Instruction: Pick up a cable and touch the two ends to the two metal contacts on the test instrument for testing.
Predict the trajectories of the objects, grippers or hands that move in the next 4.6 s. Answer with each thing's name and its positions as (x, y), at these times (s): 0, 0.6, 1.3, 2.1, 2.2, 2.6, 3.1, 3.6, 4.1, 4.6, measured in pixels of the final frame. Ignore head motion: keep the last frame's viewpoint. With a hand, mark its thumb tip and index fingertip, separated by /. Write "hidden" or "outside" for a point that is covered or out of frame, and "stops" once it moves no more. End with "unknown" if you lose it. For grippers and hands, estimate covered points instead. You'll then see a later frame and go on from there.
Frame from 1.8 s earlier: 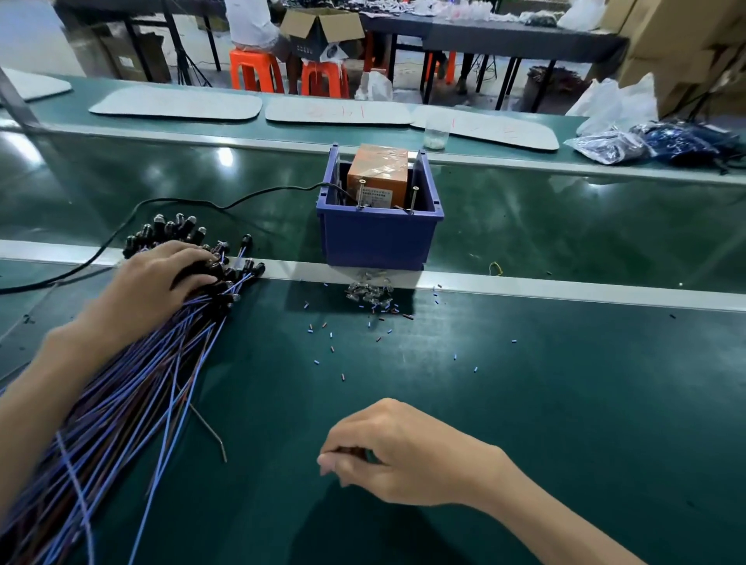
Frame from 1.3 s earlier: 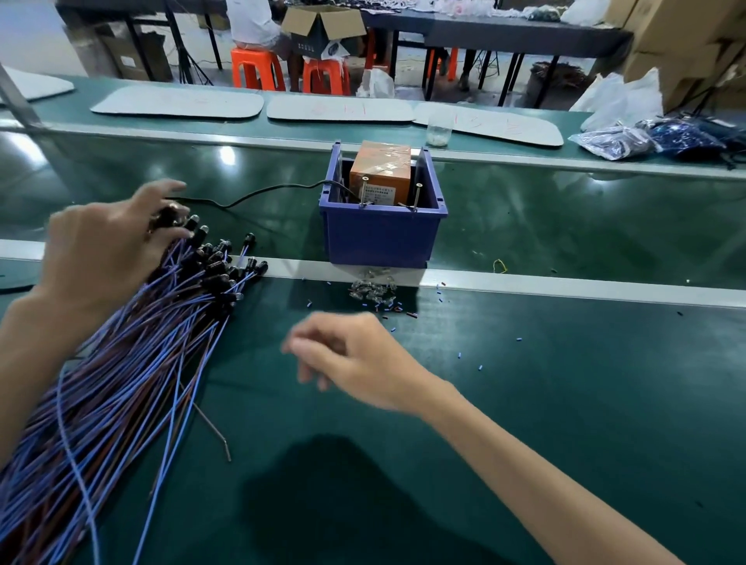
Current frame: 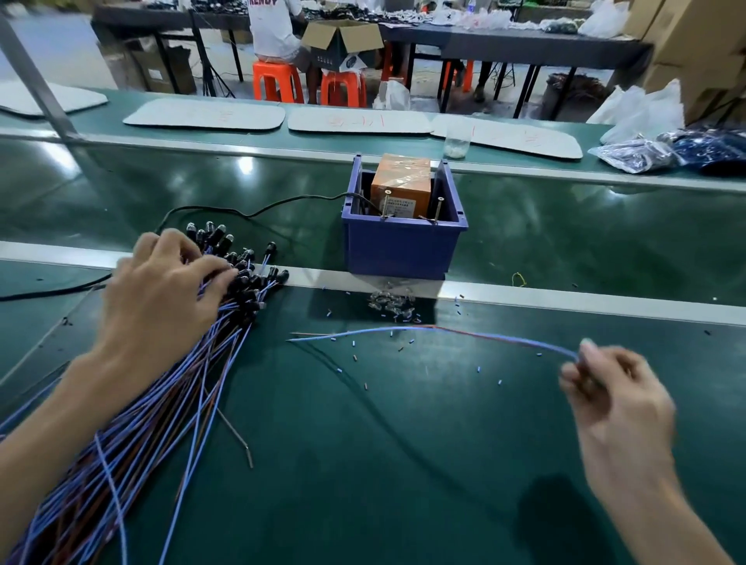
blue and brown cable with bulb: (449, 331) (420, 460) (398, 415) (406, 357) (409, 355) (414, 358) (410, 364) (409, 371) stops
left hand: (228, 274)/(217, 275) (355, 324)/(377, 333) (390, 282)/(411, 297) (355, 232)/(369, 220) (354, 232)/(366, 219) (356, 237)/(370, 223) (353, 239)/(370, 226) (355, 242)/(375, 229) stops

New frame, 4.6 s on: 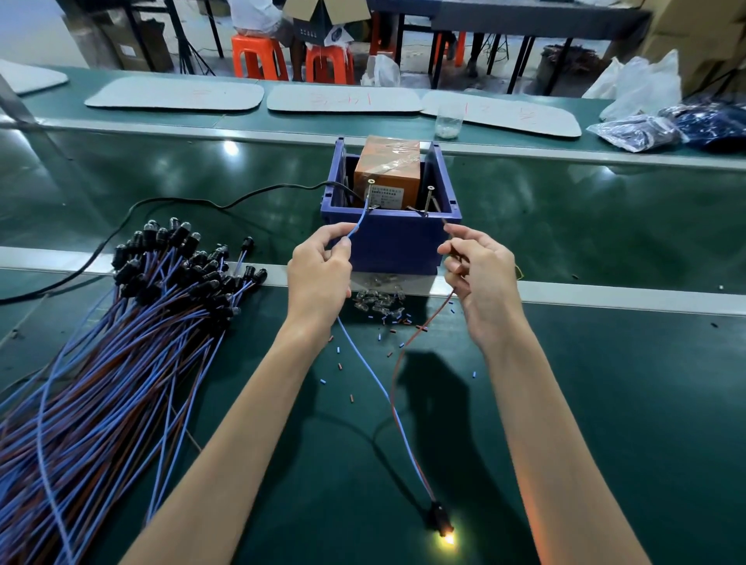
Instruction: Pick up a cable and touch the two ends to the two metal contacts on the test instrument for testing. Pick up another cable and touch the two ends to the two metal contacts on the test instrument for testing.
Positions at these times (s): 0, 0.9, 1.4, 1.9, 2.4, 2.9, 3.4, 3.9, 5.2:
blue and brown cable with bulb: (389, 401) (447, 322) (451, 336) (475, 413) (535, 371) (541, 351) stops
blue and brown cable with bulb: hidden hidden hidden hidden hidden hidden hidden (244, 297) (395, 409)
left hand: (340, 239)/(361, 226) (430, 294)/(484, 350) (334, 221)/(341, 241) (430, 287)/(451, 286) (467, 326)/(449, 324) (367, 302)/(347, 275) (236, 263)/(231, 256) (378, 302)/(382, 260) (364, 268)/(372, 294)
right hand: (450, 248)/(444, 230) (547, 182)/(566, 190) (524, 200)/(509, 203) (439, 298)/(428, 299) (518, 292)/(533, 272) (451, 307)/(450, 280) (383, 297)/(364, 300) (378, 257)/(361, 266) (377, 281)/(379, 293)

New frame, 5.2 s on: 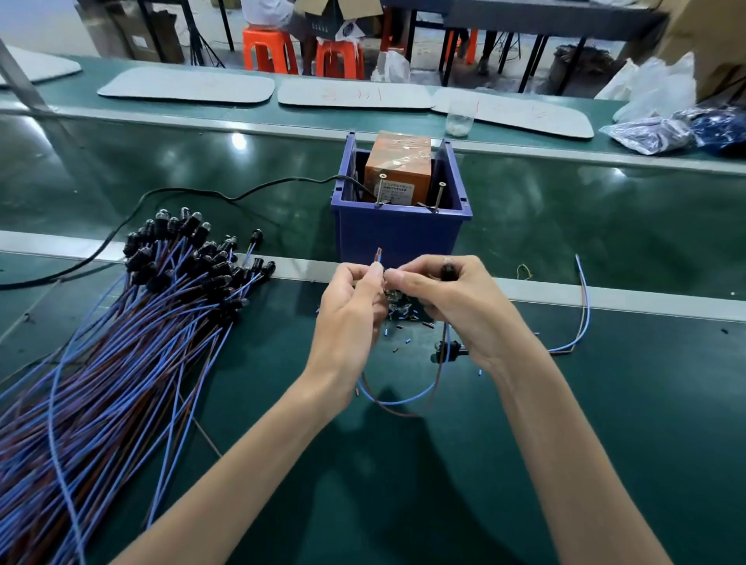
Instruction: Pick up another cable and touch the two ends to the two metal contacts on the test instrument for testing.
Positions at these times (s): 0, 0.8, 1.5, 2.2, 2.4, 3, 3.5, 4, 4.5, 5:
blue and brown cable with bulb: (399, 403) (402, 375) (410, 365) (400, 344) (404, 341) (410, 335) (419, 339) stops
left hand: (372, 262)/(379, 288) (392, 218)/(393, 223) (398, 236)/(417, 243) (352, 222)/(368, 244) (338, 243)/(357, 227) (333, 241)/(348, 223) (338, 246)/(353, 228) (339, 248)/(354, 231) (338, 249)/(355, 230) (341, 252)/(360, 233)
right hand: (384, 275)/(386, 287) (391, 263)/(385, 273) (433, 242)/(428, 251) (451, 251)/(462, 217) (455, 250)/(459, 214) (465, 247)/(471, 213) (462, 262)/(451, 228) (457, 262)/(450, 225) stops

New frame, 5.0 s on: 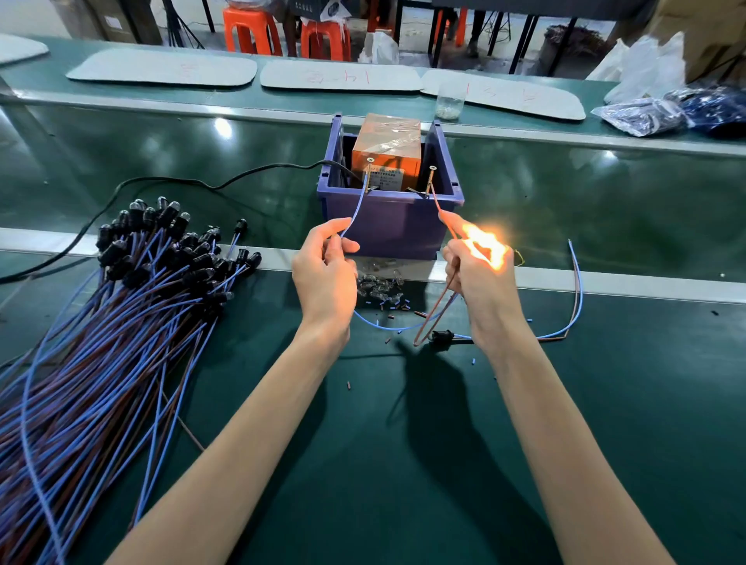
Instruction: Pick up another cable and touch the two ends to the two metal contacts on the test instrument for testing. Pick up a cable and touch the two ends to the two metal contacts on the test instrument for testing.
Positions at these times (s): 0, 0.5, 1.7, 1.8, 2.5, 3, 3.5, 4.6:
blue and brown cable with bulb: (416, 331) (418, 330) (519, 311) (592, 145) (535, 291) (532, 305) (539, 313) (539, 313)
left hand: (330, 241)/(349, 220) (334, 242)/(354, 220) (501, 343)/(514, 328) (529, 368)/(525, 327) (372, 293)/(367, 275) (246, 319)/(232, 305) (126, 126)/(93, 144) (327, 244)/(349, 258)
right hand: (452, 250)/(438, 209) (451, 247)/(436, 208) (555, 219)/(524, 185) (554, 204)/(523, 177) (452, 309)/(458, 309) (460, 329)/(466, 318) (406, 276)/(410, 284) (391, 252)/(377, 246)

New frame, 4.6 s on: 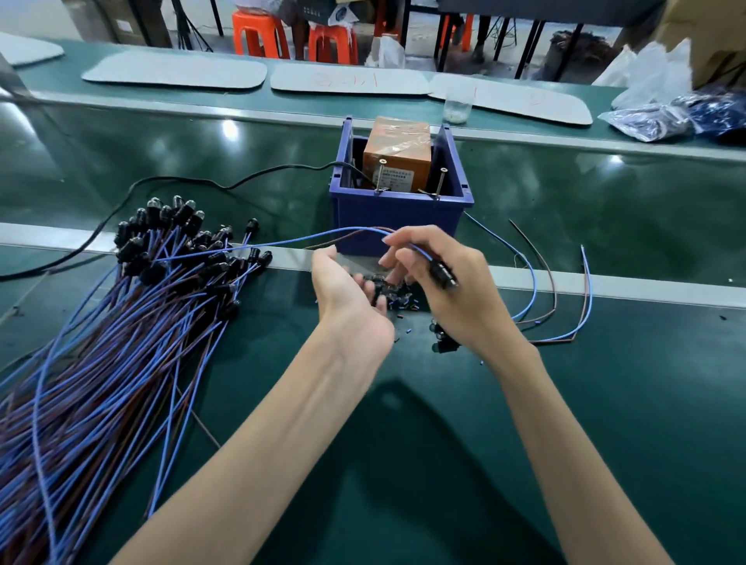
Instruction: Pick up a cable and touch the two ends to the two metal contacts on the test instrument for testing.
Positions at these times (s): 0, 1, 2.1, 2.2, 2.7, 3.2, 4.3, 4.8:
blue and brown cable with bulb: (317, 238) (433, 354) (425, 315) (424, 318) (424, 326) (420, 318) (412, 300) (404, 296)
left hand: (338, 243)/(359, 257) (419, 233)/(437, 257) (350, 210)/(385, 223) (355, 231)/(375, 216) (390, 239)/(393, 205) (380, 216)/(393, 230) (368, 221)/(344, 190) (359, 224)/(342, 196)
right hand: (401, 251)/(388, 245) (447, 220)/(470, 249) (458, 213)/(463, 220) (457, 214)/(462, 217) (463, 232)/(455, 210) (458, 232)/(459, 203) (455, 237)/(466, 209) (457, 232)/(458, 203)

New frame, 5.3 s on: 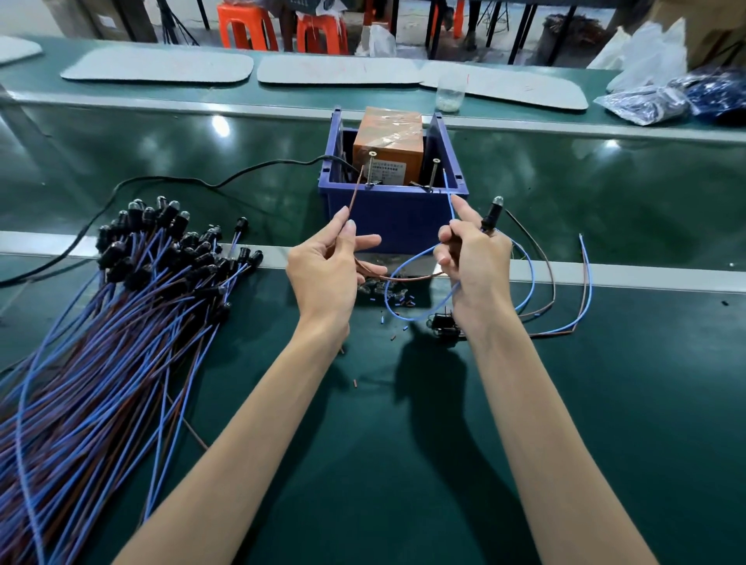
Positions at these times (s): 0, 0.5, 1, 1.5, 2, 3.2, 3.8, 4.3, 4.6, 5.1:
blue and brown cable with bulb: (400, 292) (406, 293) (405, 295) (405, 298) (404, 298) (406, 303) (415, 307) (448, 294) (497, 238) (567, 304)
left hand: (347, 223)/(348, 202) (356, 224)/(362, 202) (359, 226)/(372, 203) (365, 225)/(376, 202) (366, 225)/(378, 203) (367, 227)/(380, 205) (373, 230)/(386, 210) (428, 248)/(433, 240) (437, 247)/(451, 245) (425, 278)/(434, 271)
right hand: (452, 227)/(449, 198) (452, 219)/(443, 194) (450, 216)/(439, 195) (449, 217)/(436, 199) (447, 219)/(448, 217) (441, 220)/(429, 216) (434, 212)/(410, 209) (535, 147)/(468, 208) (626, 137)/(560, 164) (445, 284)/(434, 287)

